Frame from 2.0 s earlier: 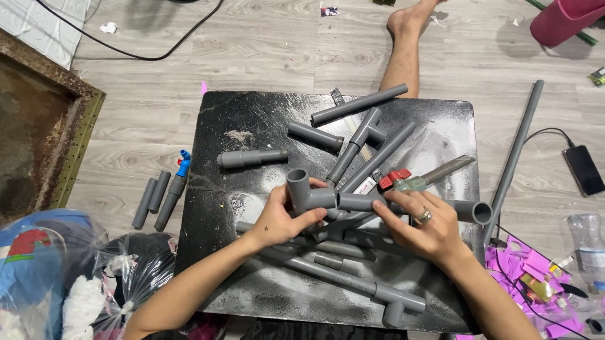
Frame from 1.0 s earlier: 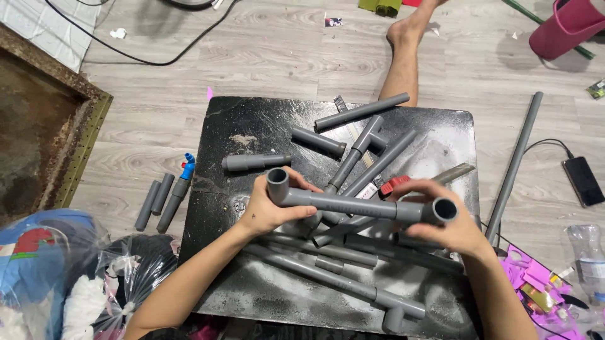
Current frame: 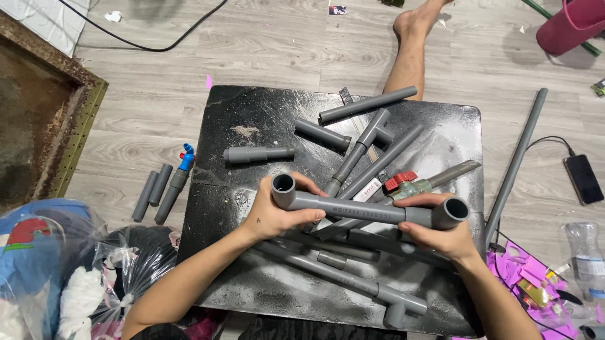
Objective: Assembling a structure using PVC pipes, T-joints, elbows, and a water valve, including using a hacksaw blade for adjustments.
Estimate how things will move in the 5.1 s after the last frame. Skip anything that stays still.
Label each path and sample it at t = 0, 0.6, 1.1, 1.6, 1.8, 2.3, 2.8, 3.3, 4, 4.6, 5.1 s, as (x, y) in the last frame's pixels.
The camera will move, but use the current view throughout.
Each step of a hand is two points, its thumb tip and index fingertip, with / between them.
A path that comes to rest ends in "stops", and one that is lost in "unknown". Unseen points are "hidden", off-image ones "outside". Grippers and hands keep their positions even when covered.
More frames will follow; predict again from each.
gray PVC pipe with a T-joint at each end: (361, 211) (362, 198) (358, 204) (362, 202) (365, 201) (357, 207) (360, 201) (357, 199) (349, 182) stops
short gray PVC pipe with a collar: (322, 134) (322, 134) (320, 133) (315, 127) (313, 130) (342, 181) (382, 188) (387, 191) (549, 154) (526, 159) (524, 159)
left hand: (324, 219)/(319, 197) (325, 205)/(314, 181) (295, 140)/(300, 134) (307, 131)/(301, 110) (299, 142)/(283, 139) (322, 201)/(339, 177) (360, 199)/(382, 174) (353, 196)/(369, 164) (356, 186)/(359, 178) stops
right hand: (398, 229)/(394, 204) (394, 218)/(406, 192) (396, 212)/(402, 180) (400, 211)/(412, 177) (403, 208)/(416, 177) (391, 216)/(402, 191) (394, 206)/(414, 193) (399, 195)/(401, 176) (562, 167)/(535, 164) (539, 176)/(516, 179) (538, 175)/(514, 177)

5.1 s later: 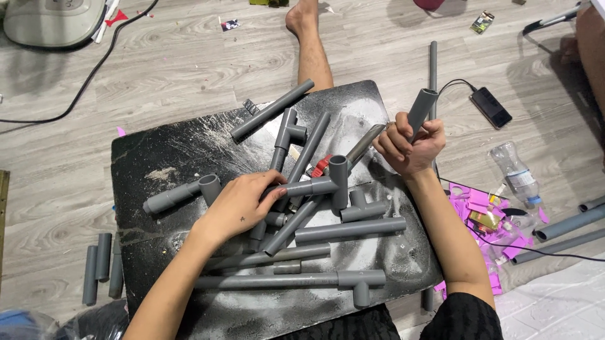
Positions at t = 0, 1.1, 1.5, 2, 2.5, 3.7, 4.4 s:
gray PVC pipe with a T-joint at each end: (274, 192) (275, 192) (270, 192) (190, 205) (208, 207) (220, 206) (222, 206)
short gray PVC pipe with a collar: (418, 115) (417, 115) (394, 127) (373, 133) (372, 134) (274, 181) (273, 187)
left hand: (281, 190)/(282, 186) (284, 205)/(284, 184) (275, 201)/(275, 187) (192, 212)/(188, 199) (218, 211)/(218, 196) (226, 214)/(222, 196) (231, 209)/(230, 196)
right hand: (430, 126)/(415, 134) (428, 123)/(412, 133) (406, 135)/(385, 140) (381, 136)/(363, 143) (380, 137)/(361, 144) (270, 192)/(280, 177) (266, 193)/(275, 182)

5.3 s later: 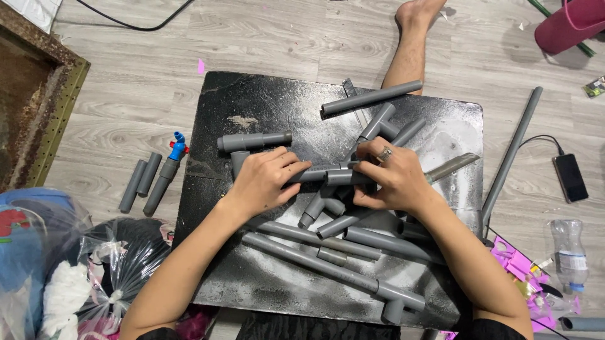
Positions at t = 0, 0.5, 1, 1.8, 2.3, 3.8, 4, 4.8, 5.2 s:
gray PVC pipe with a T-joint at each end: (301, 174) (300, 171) (262, 137) (235, 136) (240, 132) stops
short gray PVC pipe with a collar: (357, 178) (356, 175) (396, 151) (386, 174) (331, 164) (313, 182) (307, 177) (294, 173) (289, 164)
left hand: (300, 182)/(303, 167) (298, 180)/(301, 163) (265, 148)/(262, 127) (276, 138)/(272, 125) (322, 180)/(320, 157) (327, 210)/(314, 186) (321, 211)/(313, 183) (303, 183)/(301, 167) (296, 174)/(292, 162)
right hand: (349, 178)/(360, 172) (347, 182)/(357, 171) (389, 156)/(395, 139) (386, 181)/(387, 164) (382, 199)/(385, 176) (414, 210)/(399, 194) (414, 198)/(399, 180) (490, 211)/(496, 192) (502, 254)/(519, 248)

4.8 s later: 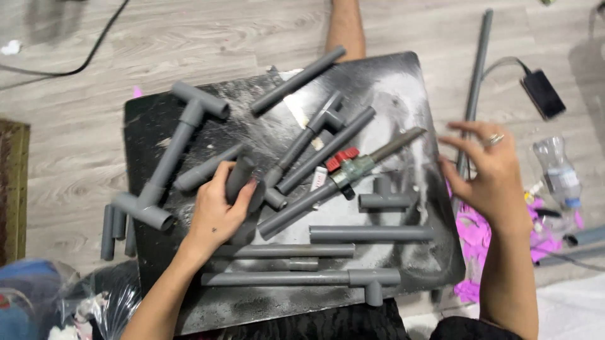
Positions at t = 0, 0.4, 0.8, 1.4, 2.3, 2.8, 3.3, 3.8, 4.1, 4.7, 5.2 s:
short gray PVC pipe with a collar: (238, 179) (232, 172) (240, 160) (284, 170) (263, 176) (244, 168) (255, 171) (252, 168) (247, 163) (224, 158) (239, 168)
pipe with a red-handled water valve: (352, 174) (352, 174) (352, 174) (352, 174) (352, 174) (352, 174) (352, 174) (350, 177) (358, 164) (336, 153) (520, 143)
thin gray PVC pipe: (327, 150) (327, 150) (327, 150) (327, 150) (327, 150) (321, 160) (325, 161) (337, 172) (341, 160) (310, 161) (505, 119)
gray PVC pipe with a T-joint and elbow: (294, 153) (294, 153) (294, 153) (294, 153) (294, 153) (294, 153) (294, 153) (294, 153) (294, 153) (288, 179) (500, 114)
left hand: (250, 186)/(245, 171) (243, 179)/(235, 169) (260, 178)/(243, 161) (290, 188)/(279, 159) (275, 198)/(260, 178) (257, 185)/(257, 175) (262, 184)/(261, 178) (261, 183)/(260, 177) (259, 177)/(256, 170) (244, 160)/(240, 159) (254, 181)/(254, 162)
right hand: (444, 160)/(443, 141) (488, 194)/(504, 182) (442, 207)/(454, 212) (447, 174)/(451, 178) (369, 190)/(367, 184) (352, 196)/(321, 168) (348, 197)/(312, 164) (322, 179)/(323, 177) (317, 169)/(320, 174) (289, 171)/(288, 172) (495, 140)/(517, 134)

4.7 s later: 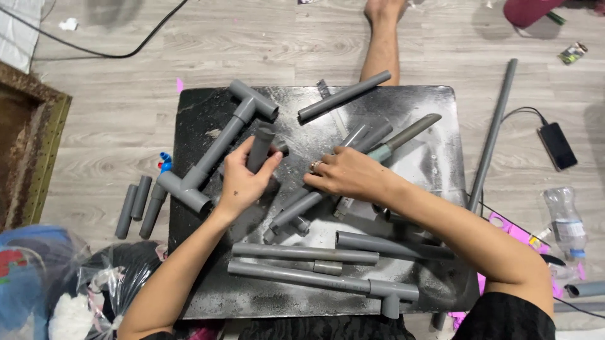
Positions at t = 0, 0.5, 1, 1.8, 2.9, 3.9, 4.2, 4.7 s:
short gray PVC pipe with a collar: (260, 150) (275, 162) (298, 180) (300, 179) (318, 201) (319, 203) (321, 190) (330, 183)
pipe with a red-handled water valve: (369, 161) (546, 177) (491, 216) (491, 224) stops
thin gray PVC pipe: (340, 165) (533, 152) (497, 205) (485, 210) stops
gray PVC pipe with a T-joint and elbow: (317, 179) (529, 146) (478, 198) stops
wide gray PVC pipe: (395, 246) (395, 246) (395, 246) (398, 241) (417, 216) (412, 208) (421, 202) (432, 196)
left hand: (278, 155)/(274, 154) (286, 176)/(290, 158) (305, 191)/(302, 185) (305, 191)/(301, 184) (318, 207)/(339, 185) (318, 205)/(337, 177) (318, 202)/(314, 157) (313, 185)/(312, 171)
right hand: (317, 172)/(316, 173) (519, 171)/(543, 168) (478, 222)/(494, 224) (370, 277)/(354, 259) (383, 216)/(375, 198) (376, 210)/(371, 194) (386, 203)/(382, 189) (398, 194)/(395, 178)

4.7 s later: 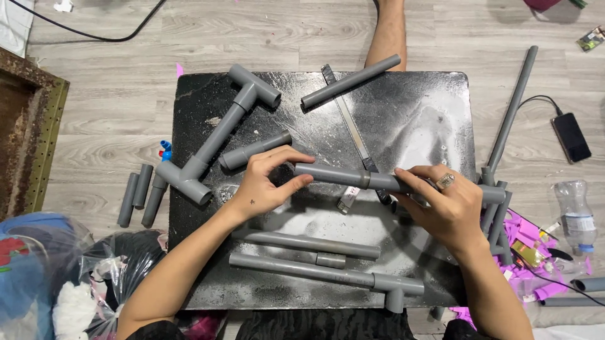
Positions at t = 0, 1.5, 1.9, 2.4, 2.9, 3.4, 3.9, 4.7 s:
gray PVC pipe with a T-joint at each end: (219, 133) (219, 133) (219, 133) (227, 136) (221, 150) (99, 150) (144, 187) (150, 186)
short gray PVC pipe with a collar: (332, 175) (233, 146) (202, 140) (235, 155) (222, 158) (94, 145) (128, 174) (120, 180)
wide gray PVC pipe: (435, 188) (437, 186) (436, 181) (434, 178) (435, 179) (429, 171) (439, 179) (452, 185)
left hand: (314, 176)/(313, 161) (234, 148)/(234, 136) (218, 151)/(220, 139) (248, 165)/(243, 137) (228, 168)/(239, 154) (110, 155)/(98, 144) (150, 190)/(138, 170) (278, 185)/(290, 177)
right hand: (400, 186)/(398, 170) (405, 190)/(405, 166) (408, 189)/(409, 161) (403, 186)/(404, 159) (408, 187)/(410, 159) (404, 181)/(406, 152) (410, 186)/(409, 159) (426, 188)/(408, 169)

